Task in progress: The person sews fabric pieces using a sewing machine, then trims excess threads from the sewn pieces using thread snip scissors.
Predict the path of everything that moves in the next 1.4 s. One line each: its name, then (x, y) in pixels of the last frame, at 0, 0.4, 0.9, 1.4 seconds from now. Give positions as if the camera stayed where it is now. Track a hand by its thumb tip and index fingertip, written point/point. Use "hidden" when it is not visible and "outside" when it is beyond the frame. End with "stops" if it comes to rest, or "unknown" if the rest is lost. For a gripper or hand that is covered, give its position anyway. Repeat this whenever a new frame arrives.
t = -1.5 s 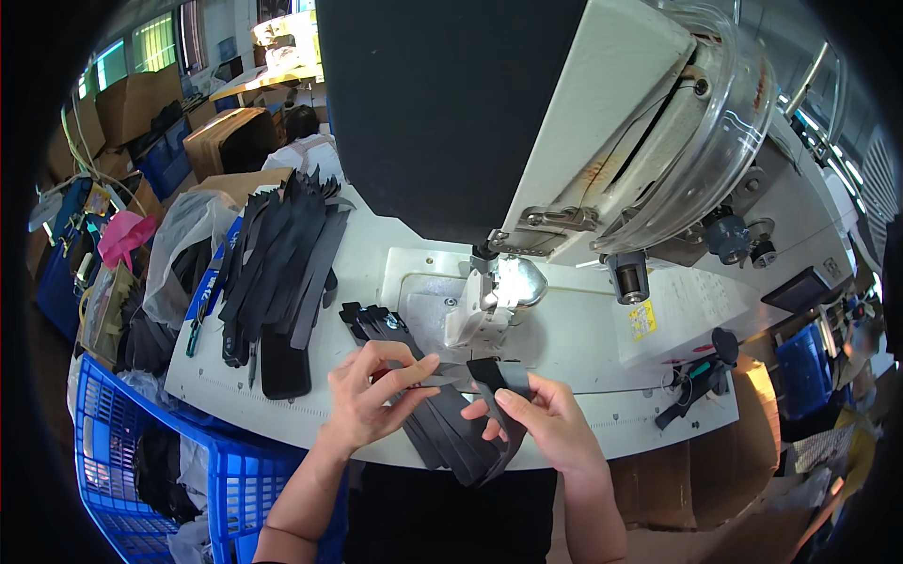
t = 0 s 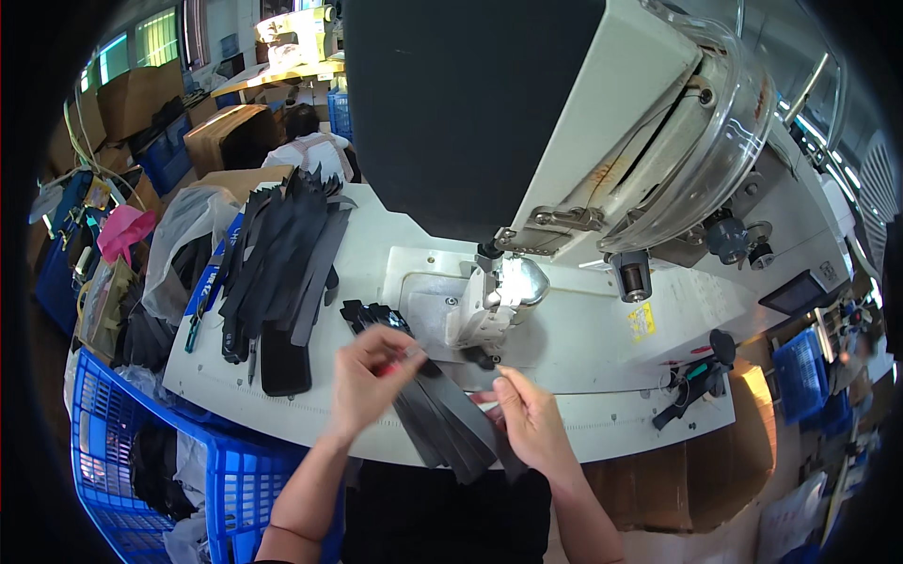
red-handled thread snips: (398, 365) (417, 367) (353, 344) (327, 328)
dark gray fabric strap with black end: (499, 395) (504, 399) (495, 398) (408, 377)
left hand: (419, 359)/(412, 350) (428, 379)/(423, 345) (372, 344)/(360, 322) (384, 368)/(369, 340)
right hand: (492, 384)/(475, 378) (507, 393)/(486, 372) (496, 395)/(478, 373) (398, 380)/(419, 324)

